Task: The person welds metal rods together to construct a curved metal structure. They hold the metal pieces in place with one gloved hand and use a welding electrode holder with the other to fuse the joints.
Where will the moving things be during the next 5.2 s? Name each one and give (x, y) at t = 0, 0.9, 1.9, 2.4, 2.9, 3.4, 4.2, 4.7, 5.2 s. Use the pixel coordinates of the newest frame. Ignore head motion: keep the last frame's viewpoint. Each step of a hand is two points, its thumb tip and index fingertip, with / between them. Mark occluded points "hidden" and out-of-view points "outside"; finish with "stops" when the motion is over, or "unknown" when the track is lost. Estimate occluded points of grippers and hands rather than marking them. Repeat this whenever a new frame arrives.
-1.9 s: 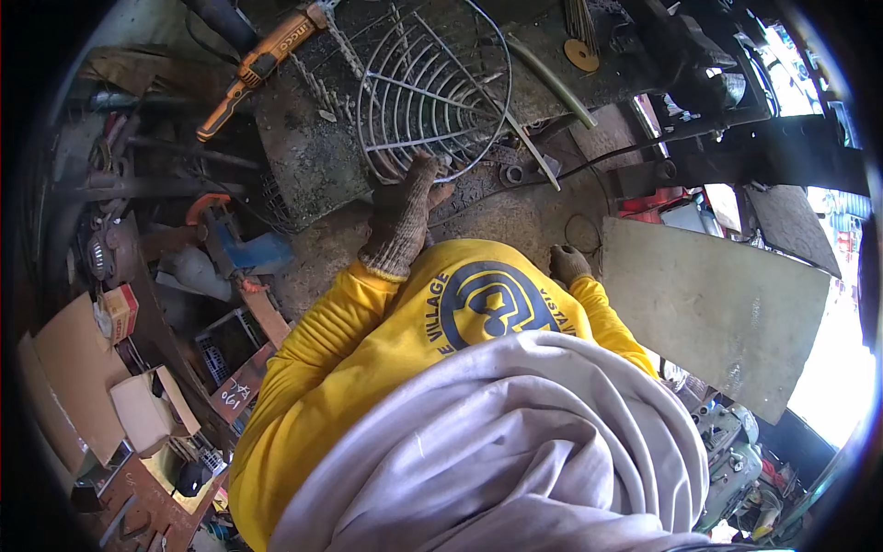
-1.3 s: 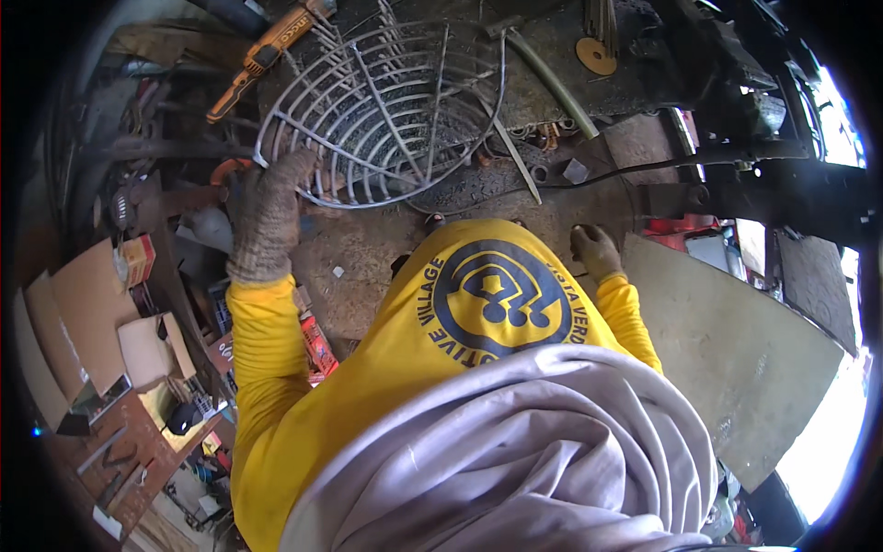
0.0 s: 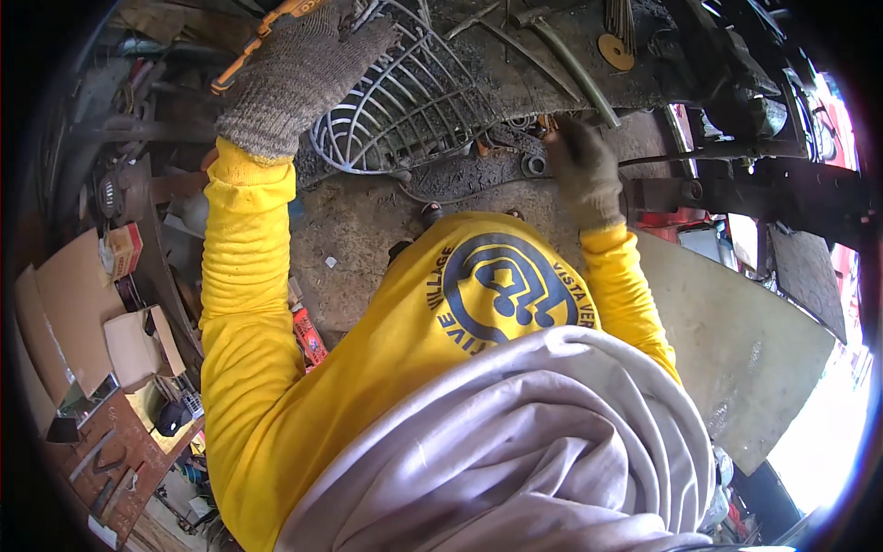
curved metal rod cage: (400, 103) (435, 103) (407, 98) (398, 101) (400, 97) (388, 62) (381, 65) (384, 67) (378, 74)
welding electrode holder with cable: (759, 149) (782, 163) (783, 193) (668, 264) (633, 247) (639, 228) (615, 229) (622, 209) (771, 233)
left hand: (339, 57)/(368, 31) (382, 93)/(386, 20) (363, 127)/(332, 40) (350, 125)/(324, 71) (351, 132)/(338, 92) (322, 78)/(317, 29) (332, 98)/(312, 50) (327, 90)/(308, 42) (309, 100)/(296, 65)
right hand: (550, 135)/(558, 116) (690, 147)/(701, 152) (748, 186)/(751, 175) (659, 271)/(657, 237) (600, 250)/(603, 223) (596, 235)/(596, 212) (582, 241)/(585, 219) (578, 224)/(583, 206) (718, 209)/(727, 216)

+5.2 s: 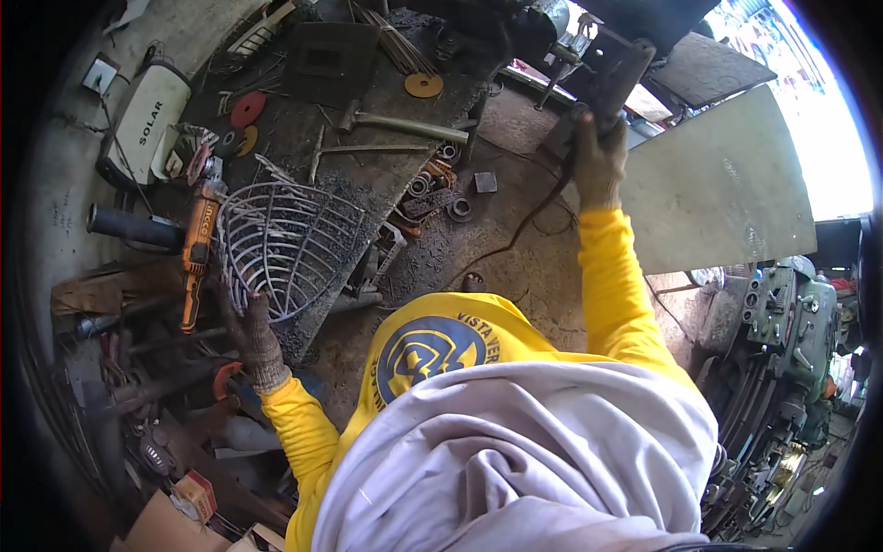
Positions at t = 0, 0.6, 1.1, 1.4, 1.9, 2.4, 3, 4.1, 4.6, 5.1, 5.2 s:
curved metal rod cage: (287, 246) (281, 246) (284, 244) (287, 242) (293, 238) (282, 244) (281, 248) (308, 226) (289, 227) (295, 234) (288, 242)
welding electrode holder with cable: (614, 90) (576, 17) (574, 22) (569, 31) (566, 40) (560, 48) stops
left hand: (256, 299)/(229, 280) (272, 310)/(241, 296) (282, 304)/(266, 293) (286, 304)/(256, 292) (297, 308)/(271, 296) (249, 298)/(203, 278) (220, 295)/(198, 267) (280, 241)/(253, 200) (250, 237)/(227, 196) (268, 216)/(230, 161) (250, 224)/(215, 176)
right hand: (578, 115)/(592, 110) (556, 19)/(580, 21) (563, 31)/(591, 31) (560, 36)/(586, 38) (568, 57)/(601, 60) (527, 259)/(546, 254) (520, 255)/(523, 262) (518, 251)/(519, 258) (513, 252)/(516, 258) (526, 195)/(532, 195) (525, 144)/(521, 147)

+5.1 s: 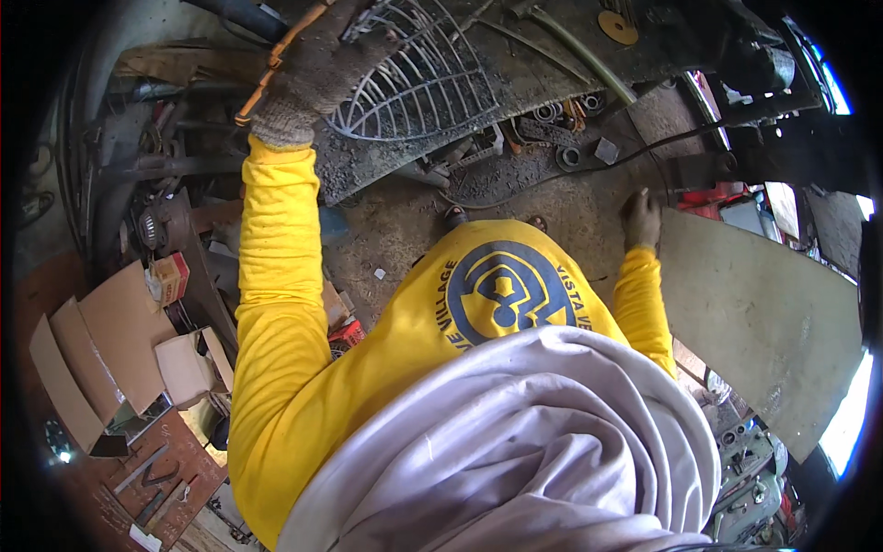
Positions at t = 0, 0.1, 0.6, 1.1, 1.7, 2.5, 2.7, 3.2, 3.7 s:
curved metal rod cage: (411, 76) (398, 80) (422, 72) (412, 89) (379, 65) (360, 71) (375, 68) (396, 73) (388, 84)
welding electrode holder with cable: (770, 108) (770, 108) (773, 107) (788, 121) (793, 146) (723, 151) (721, 149) (706, 147) (678, 151)
left hand: (393, 41)/outside (365, 41)/outside (375, 43)/outside (297, 38)/(350, 4) (287, 50)/(268, 24) (255, 46)/(225, 34) (289, 52)/(266, 28) (333, 87)/(313, 53) (337, 112)/(288, 61)
right hand: (637, 191)/(641, 195) (669, 149)/(663, 149) (725, 92)/(744, 111) (755, 97)/(761, 114) (777, 132)/(772, 120) (684, 174)/(693, 152) (680, 171)/(691, 151) (663, 172)/(673, 152) (642, 183)/(647, 162)

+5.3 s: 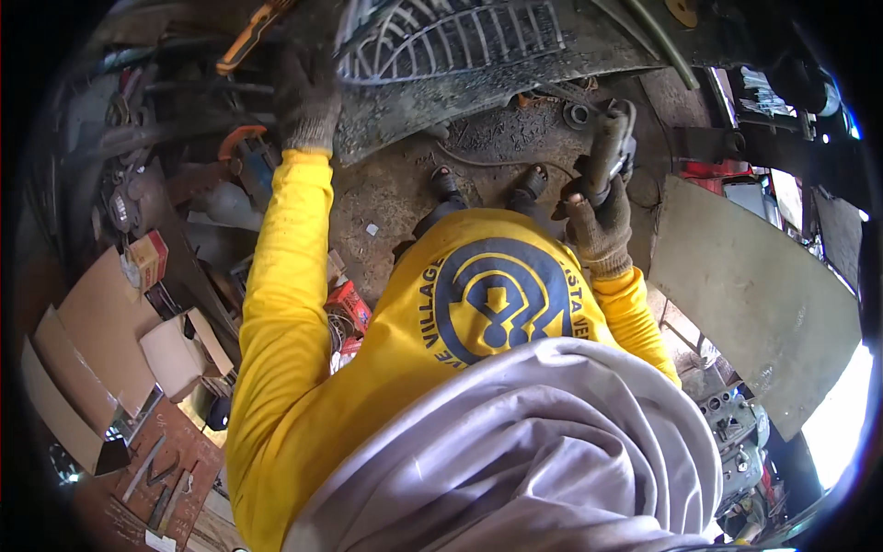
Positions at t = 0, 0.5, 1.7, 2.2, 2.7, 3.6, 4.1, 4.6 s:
welding electrode holder with cable: (607, 152) (622, 140) (590, 134) (612, 124) (595, 120) (630, 130) (610, 127) (599, 124)
flat dark handheld welding shield: (356, 17) hidden (549, 44) (566, 37) (579, 37) (544, 38) (531, 40) (565, 55)
left hand: (323, 57)/(296, 40) (301, 27)/outside (391, 52)/(411, 14) (438, 22)/outside (408, 31)/outside outside (339, 37)/(311, 3) (362, 61)/(342, 19)
right hand: (570, 195)/(582, 171) (588, 176)/(606, 169) (566, 168)/(594, 152) (587, 167)/(615, 153) (584, 169)/(611, 154) (595, 171)/(617, 150) (581, 171)/(608, 154) (572, 168)/(599, 155)

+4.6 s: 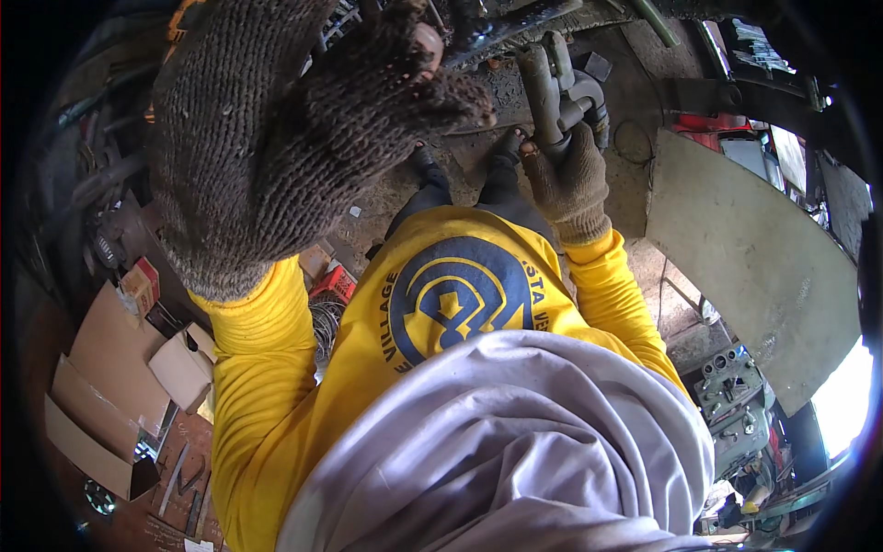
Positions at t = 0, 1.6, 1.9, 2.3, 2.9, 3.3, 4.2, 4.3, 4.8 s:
welding electrode holder with cable: (549, 94) (584, 90) (574, 85) (560, 89) (554, 84) stops
flat dark handheld welding shield: (483, 25) hidden (436, 33) (436, 38) hidden hidden hidden hidden hidden
left hand: (251, 98)/(221, 63) (223, 107)/(200, 80) (216, 97)/(195, 71) (215, 98)/(196, 72) unknown
right hand: (520, 149)/(553, 130) (544, 142)/(563, 99) (539, 139)/(556, 118) (528, 141)/(553, 125) (528, 137)/(549, 122) (532, 133)/(541, 104) (526, 141)/(549, 126) (526, 140)/(549, 125) (528, 135)/(544, 100)

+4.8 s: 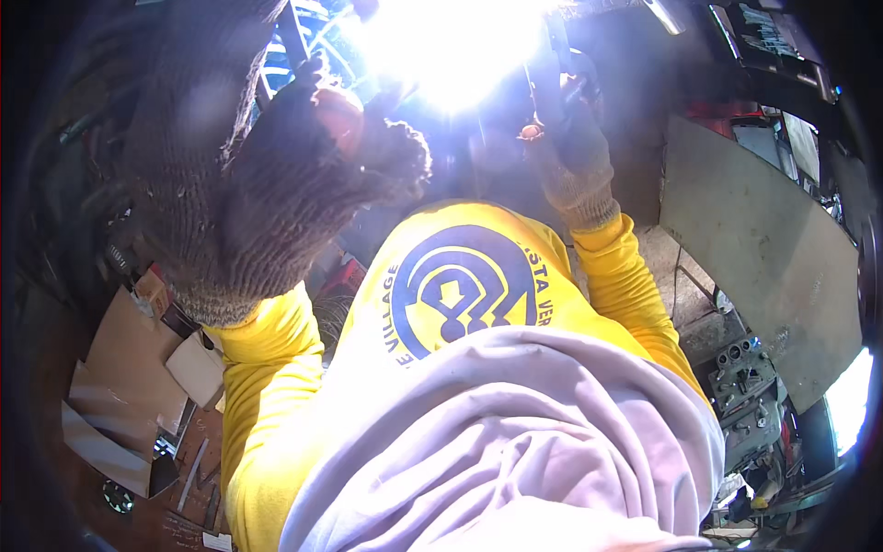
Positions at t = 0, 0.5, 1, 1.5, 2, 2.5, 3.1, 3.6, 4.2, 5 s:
welding electrode holder with cable: (552, 76) (562, 79) (547, 74) (546, 75) (545, 76) (543, 87) (540, 101) (528, 99) (517, 95) (570, 94)
flat dark handheld welding shield: hidden hidden hidden hidden hidden hidden hidden (463, 22) (408, 11) (282, 9)
right hand: (527, 129)/(542, 91) (532, 141)/(541, 98) (529, 132)/(545, 106) (520, 133)/(543, 113) (527, 128)/(532, 90) (518, 134)/(527, 93) (497, 141)/(504, 94) (509, 142)/(503, 93) (503, 132)/(523, 101) (546, 143)/(562, 118)

